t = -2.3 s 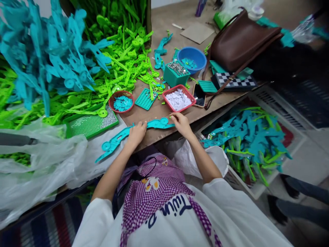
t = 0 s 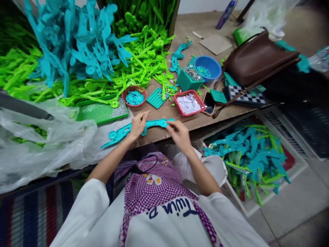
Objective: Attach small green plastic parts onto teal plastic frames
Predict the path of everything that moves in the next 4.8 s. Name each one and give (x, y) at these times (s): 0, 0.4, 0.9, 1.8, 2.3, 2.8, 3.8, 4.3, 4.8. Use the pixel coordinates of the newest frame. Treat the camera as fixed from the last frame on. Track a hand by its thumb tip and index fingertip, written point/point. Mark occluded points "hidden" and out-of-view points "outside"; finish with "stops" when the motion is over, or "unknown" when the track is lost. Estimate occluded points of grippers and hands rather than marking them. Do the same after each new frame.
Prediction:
teal plastic frame: (142, 126) (139, 128) (136, 130) (138, 130) (140, 130) (138, 128) (153, 116) (201, 39) (177, 45)
handful of small green plastic parts: hidden (127, 151) (107, 163) (102, 155) (103, 157) (98, 160) (78, 122) (107, 166) (105, 164)
left hand: (149, 115)/(152, 114) (119, 140)/(133, 137) (110, 155)/(112, 153) (106, 150)/(108, 149) (108, 151)/(109, 150) (105, 152)/(106, 154) (58, 107)/(68, 110) (106, 150)/(109, 153) (102, 151)/(105, 153)
right hand: (164, 126)/(162, 121) (126, 148)/(125, 145) (102, 140)/(102, 139) (113, 141)/(113, 140) (113, 144)/(113, 144) (133, 138)/(130, 123) (179, 145)/(181, 134) (198, 55)/(200, 55) (181, 36)/(189, 36)

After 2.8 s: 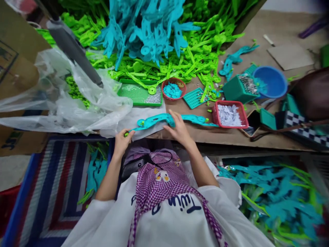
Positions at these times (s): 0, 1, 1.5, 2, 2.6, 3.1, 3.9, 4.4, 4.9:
teal plastic frame: (170, 120) (192, 114) (283, 43) (244, 44) (233, 52) stops
teal plastic frame: hidden hidden hidden hidden hidden hidden (120, 17) (109, 45) (116, 70)
handful of small green plastic parts: (126, 134) (138, 94) (135, 143) (132, 141) (78, 122) hidden hidden hidden hidden
left hand: (134, 131)/(133, 132) (131, 73)/(135, 79) (139, 129)/(138, 133) (134, 128)/(133, 131) (96, 114)/(100, 112) (107, 35)/(100, 34) (113, 49)/(108, 56) (116, 90)/(114, 94) (120, 99)/(116, 100)
right hand: (162, 127)/(165, 112) (209, 152)/(213, 141) (272, 60)/(274, 61) (260, 31)/(268, 34) (156, 119)/(154, 116) (162, 129)/(159, 129) (163, 127)/(158, 126) (114, 59)/(123, 43) (135, 75)/(135, 71)

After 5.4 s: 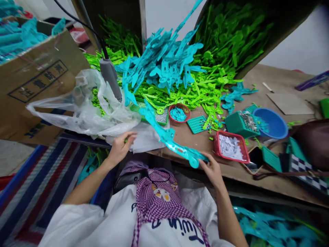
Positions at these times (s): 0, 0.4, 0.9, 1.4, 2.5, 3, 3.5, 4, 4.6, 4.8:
teal plastic frame: (166, 136) (167, 149) (159, 149) (159, 149) (166, 148) (167, 145) (170, 144) (174, 143) stops
handful of small green plastic parts: hidden (135, 158) (150, 138) (144, 149) hidden (131, 140) (133, 139) (165, 143) (188, 158) (185, 159)
left hand: (136, 135)/(136, 134) (137, 150)/(139, 150) (151, 130)/(157, 125) (146, 139)/(150, 139) (139, 141)/(137, 135) (139, 138)/(136, 133) (140, 139)/(135, 135) (164, 140)/(167, 140) (198, 157)/(189, 158) (197, 158)/(188, 158)
right hand: (199, 158)/(198, 153) (201, 153)/(199, 146) (151, 140)/(150, 135) (151, 135)/(150, 134) (137, 132)/(138, 133) (137, 131)/(137, 132) (140, 137)/(143, 129) (166, 150)/(163, 147) (196, 152)/(192, 150) (193, 160)/(190, 153)

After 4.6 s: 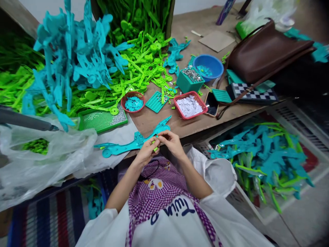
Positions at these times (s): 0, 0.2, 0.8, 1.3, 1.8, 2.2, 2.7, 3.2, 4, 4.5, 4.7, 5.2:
teal plastic frame: (138, 141) (138, 141) (135, 142) (136, 141) (133, 138) (132, 138) (134, 139) (136, 147) (202, 43) (172, 54) (172, 57) (172, 57)
handful of small green plastic parts: (155, 146) (154, 148) (148, 127) (151, 126) (154, 125) (154, 124) (152, 126) (143, 133) (122, 149) (121, 152) (120, 152) (122, 153)
left hand: (161, 141)/(158, 145) (161, 142)/(158, 145) (155, 123)/(157, 126) (158, 124)/(159, 126) (160, 123)/(157, 123) (160, 124)/(158, 123) (159, 123)/(158, 124) (153, 139)/(151, 141) (129, 142)/(130, 145) (123, 146)/(125, 146) stops
right hand: (159, 137)/(157, 136) (161, 145)/(156, 140) (173, 124)/(173, 123) (163, 121)/(164, 122) (163, 122)/(164, 119) (162, 122)/(162, 119) (168, 128)/(169, 122) (164, 131)/(162, 126) (209, 66)/(214, 61) (163, 45)/(164, 43) (122, 69)/(125, 65) (103, 64)/(104, 61)

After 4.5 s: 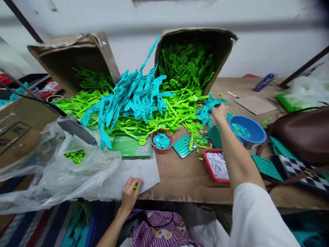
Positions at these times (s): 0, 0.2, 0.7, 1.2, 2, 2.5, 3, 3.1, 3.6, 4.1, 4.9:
teal plastic frame: hidden hidden hidden (150, 106) (165, 198) (153, 199) (153, 201) (153, 196) (159, 199) (159, 197) (158, 191)
handful of small green plastic parts: (135, 187) (134, 186) (136, 188) (142, 166) (118, 204) (121, 201) (117, 191) (116, 186) hidden hidden hidden
left hand: (139, 181)/(141, 181) (140, 182)/(142, 182) (139, 183)/(142, 182) (149, 162)/(151, 163) (120, 191)/(123, 194) (119, 186)/(121, 192) (122, 182)/(125, 183) (123, 181)/(124, 177) (124, 183)/(126, 183) stops
right hand: (207, 103)/(207, 101) (165, 111)/(168, 108) (153, 104)/(154, 102) (168, 117)/(168, 117) (211, 220)/(207, 216) (154, 195)/(152, 185) (138, 170)/(137, 169) (135, 161)/(135, 160) (127, 177)/(131, 174) (127, 176)/(130, 177) (122, 177)/(128, 178)

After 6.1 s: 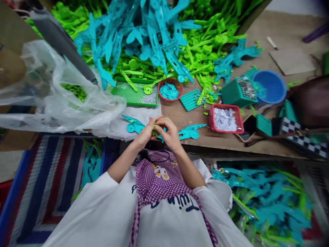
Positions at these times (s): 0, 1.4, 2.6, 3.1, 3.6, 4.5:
teal plastic frame: (163, 133) (163, 132) (239, 131) (295, 37) (280, 38) (241, 42)
teal plastic frame: (170, 45) (170, 45) (170, 45) (170, 45) (170, 45) (171, 57)
handful of small green plastic parts: (154, 132) hidden hidden (138, 127) (134, 129) (126, 131)
left hand: (154, 115)/(165, 119) (188, 135)/(189, 125) (185, 139)/(190, 133) (141, 128)/(141, 124) (141, 127)/(142, 124) (129, 130)/(129, 127)
right hand: (156, 127)/(155, 126) (197, 124)/(197, 129) (287, 154)/(277, 165) (318, 48)/(288, 60) unknown

